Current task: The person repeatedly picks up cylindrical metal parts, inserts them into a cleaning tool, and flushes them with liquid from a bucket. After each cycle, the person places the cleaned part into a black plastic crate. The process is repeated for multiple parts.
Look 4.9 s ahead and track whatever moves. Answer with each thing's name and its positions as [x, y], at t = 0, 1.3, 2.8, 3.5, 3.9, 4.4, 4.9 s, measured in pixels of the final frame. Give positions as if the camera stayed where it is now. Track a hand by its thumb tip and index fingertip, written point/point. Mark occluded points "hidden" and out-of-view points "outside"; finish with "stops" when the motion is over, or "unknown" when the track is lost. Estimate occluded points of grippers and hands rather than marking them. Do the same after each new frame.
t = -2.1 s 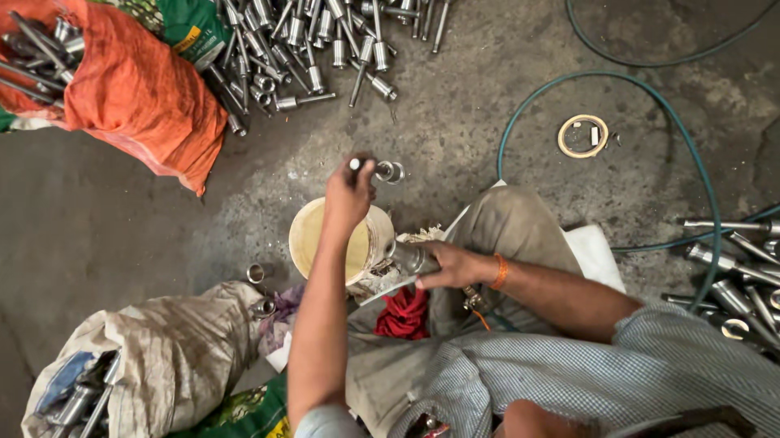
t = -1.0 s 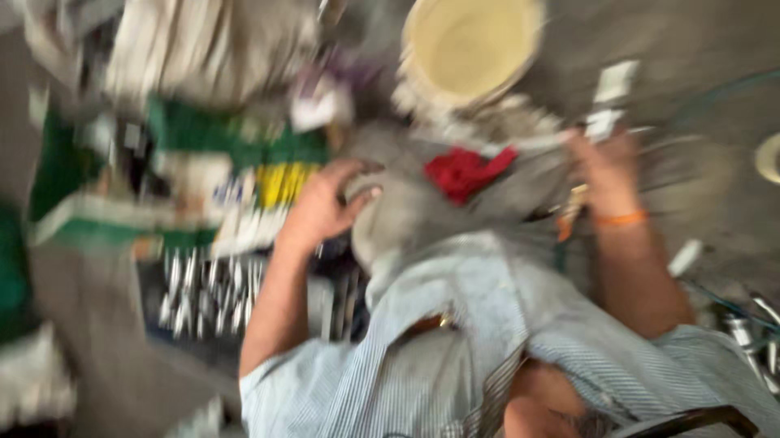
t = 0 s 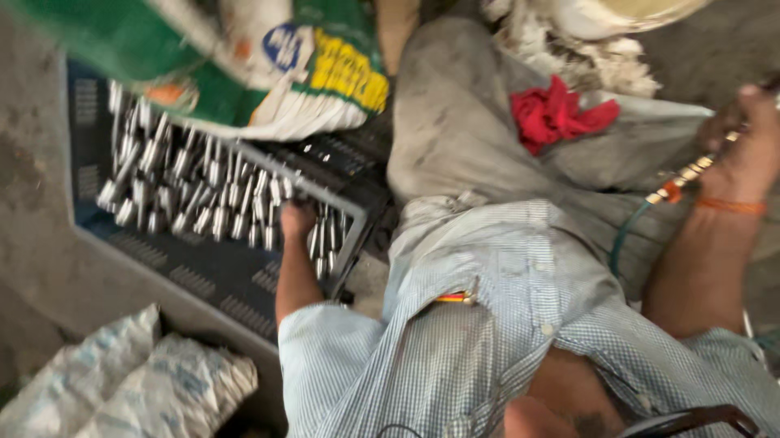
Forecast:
steel hose nozzle with orange valve: [768, 100] [532, 172] [530, 184] [535, 182] [565, 161] [692, 114] [720, 162]
steel cylindrical part with stem: hidden [445, 143] [501, 142] [462, 136] [522, 97] [761, 1] outside
left hand: [318, 186]/[303, 189] [398, 119]/[391, 120] [458, 122]/[453, 94] [414, 80]/[406, 97] [520, 79]/[542, 1] [629, 228]/[651, 215] [688, 159]/[698, 145]
right hand: [737, 91]/[738, 116] [543, 198]/[546, 161] [530, 205]/[527, 171] [532, 201]/[529, 169] [552, 183]/[551, 143] [651, 121]/[670, 109] [676, 170]/[677, 168]

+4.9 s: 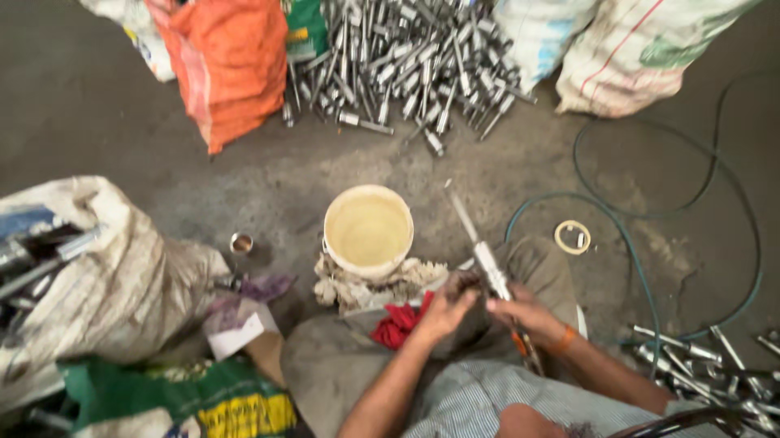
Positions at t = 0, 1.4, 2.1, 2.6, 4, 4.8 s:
steel hose nozzle with orange valve: [498, 283] [440, 289] [435, 285] [437, 273] [430, 282] [422, 253]
steel cylindrical part with stem: [474, 237] [397, 262] [393, 260] [393, 255] [388, 257] [377, 243]
left hand: [479, 297]/[480, 286] [429, 274]/[458, 270] [421, 268]/[454, 266] [406, 258]/[449, 252] [409, 266]/[446, 261] [399, 254]/[430, 244]
right hand: [487, 304]/[489, 301] [466, 334]/[450, 294] [460, 331]/[441, 288] [469, 300]/[452, 273] [459, 324]/[439, 282] [440, 262]/[429, 245]

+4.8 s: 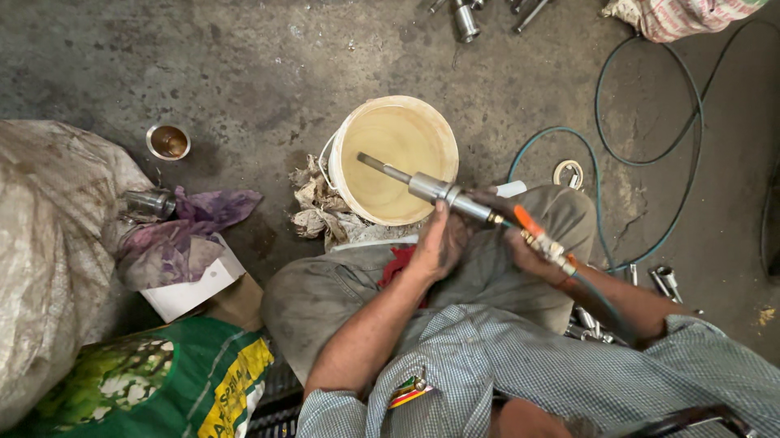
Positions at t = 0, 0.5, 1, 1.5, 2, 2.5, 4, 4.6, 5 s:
steel hose nozzle with orange valve: [469, 207] [457, 179] [445, 169] [449, 174] [468, 246] [498, 297] [464, 199] [476, 176] [488, 171]
steel cylindrical part with stem: [406, 179] [392, 167] [388, 166] [394, 163] [417, 187] [481, 260] [485, 149] [489, 55] outside
left hand: [436, 201]/[471, 190] [431, 188]/[463, 178] [425, 191]/[454, 170] [420, 192]/[460, 179] [425, 202]/[456, 211] [512, 310]/[512, 276] [500, 190]/[472, 152] [504, 83]/[489, 84] outside
right hand: [511, 238]/[478, 197] [513, 170]/[471, 174] [497, 153]/[464, 170] [498, 170]/[475, 173] [488, 294]/[501, 269] [503, 307]/[465, 280] [459, 218]/[464, 189] [471, 195]/[473, 177] [478, 187]/[483, 166]

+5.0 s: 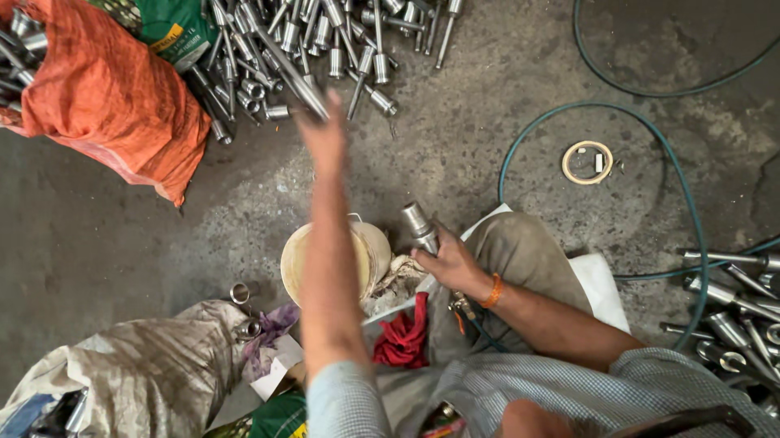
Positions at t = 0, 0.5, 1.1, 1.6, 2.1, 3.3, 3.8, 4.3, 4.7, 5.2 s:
steel hose nozzle with orange valve: [423, 231] [418, 239] hidden hidden hidden [405, 402] [418, 394] [420, 406] [419, 408] [414, 394]
steel cylindrical part with stem: hidden hidden hidden hidden hidden outside [354, 427] [358, 437] [357, 437] [349, 416]
left hand: [334, 83]/[308, 95] [282, 265]/[274, 253] outside outside outside outside [336, 437]/[324, 425] outside outside outside
right hand: [414, 252]/[419, 228] [410, 259]/[414, 245] [461, 226]/[469, 218] [464, 209]/[473, 211] [448, 194]/[462, 207] [427, 406]/[409, 383] [428, 406]/[415, 386] [432, 422]/[415, 402] [432, 424]/[409, 405] [424, 415]/[411, 395]

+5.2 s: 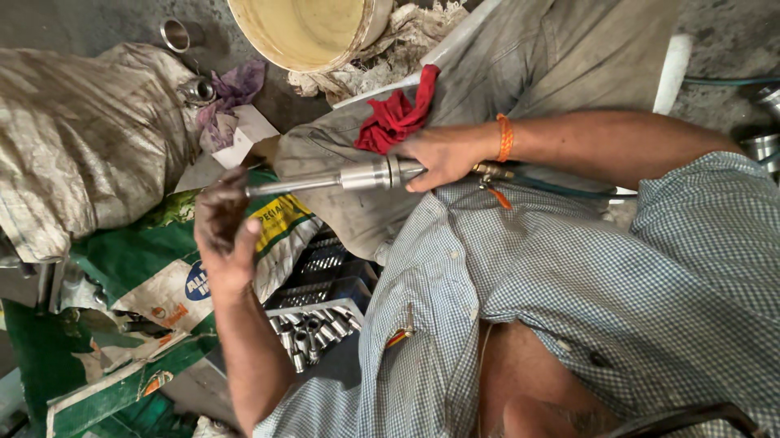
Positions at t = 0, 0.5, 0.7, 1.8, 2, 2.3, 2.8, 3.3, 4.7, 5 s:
steel hose nozzle with orange valve: [407, 170] [398, 148] [399, 143] [489, 53] [478, 70] [468, 76] [449, 63] [437, 65] outside outside
steel cylindrical part with stem: [331, 180] [316, 141] [311, 127] outside outside outside [381, 5] [373, 15] outside outside
left hand: [260, 216]/[242, 195] [332, 128]/[324, 104] [336, 118]/[321, 83] [442, 80]/[458, 41] [452, 62]/[482, 61] [423, 50]/[459, 62] [420, 51]/[451, 28] [401, 48]/[440, 33] [430, 13]/outside [433, 16]/outside
right hand: [415, 191]/[403, 171] [399, 175]/[389, 139] [395, 175]/[379, 144] [473, 88]/[484, 87] [487, 94]/[495, 102] [511, 91]/[506, 56] [499, 117]/[469, 66] [490, 118]/[456, 70] outside outside

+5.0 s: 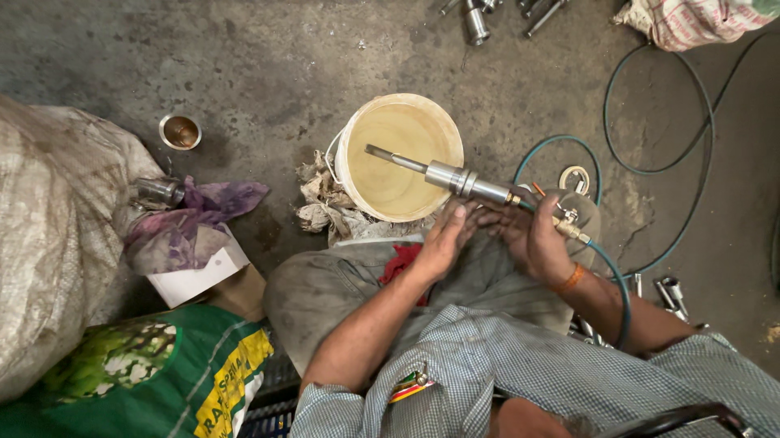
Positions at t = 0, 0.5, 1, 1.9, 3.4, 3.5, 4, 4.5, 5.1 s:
steel hose nozzle with orange valve: [487, 191] [486, 179] [476, 174] [459, 165] [474, 287] [478, 298] [418, 226] [419, 242] [422, 220]
steel cylindrical part with stem: [420, 168] [419, 163] [414, 161] [401, 160] [465, 247] [483, 272] [394, 207] [402, 225] [414, 180]
left hand: [457, 209]/[467, 193] [464, 216]/[478, 185] [460, 212]/[473, 176] [444, 204]/[457, 171] [481, 290]/[483, 262] [509, 325]/[501, 280] [438, 209]/[420, 190] [449, 246]/[414, 185] [431, 227]/[378, 171]
right hand: [555, 192]/[493, 191] [562, 176]/[482, 193] [548, 166]/[496, 173] [525, 152]/[478, 165] [485, 287]/[445, 273] [477, 297]/[434, 283] [416, 245]/[415, 210] [414, 268]/[408, 221] [420, 243]/[417, 207]

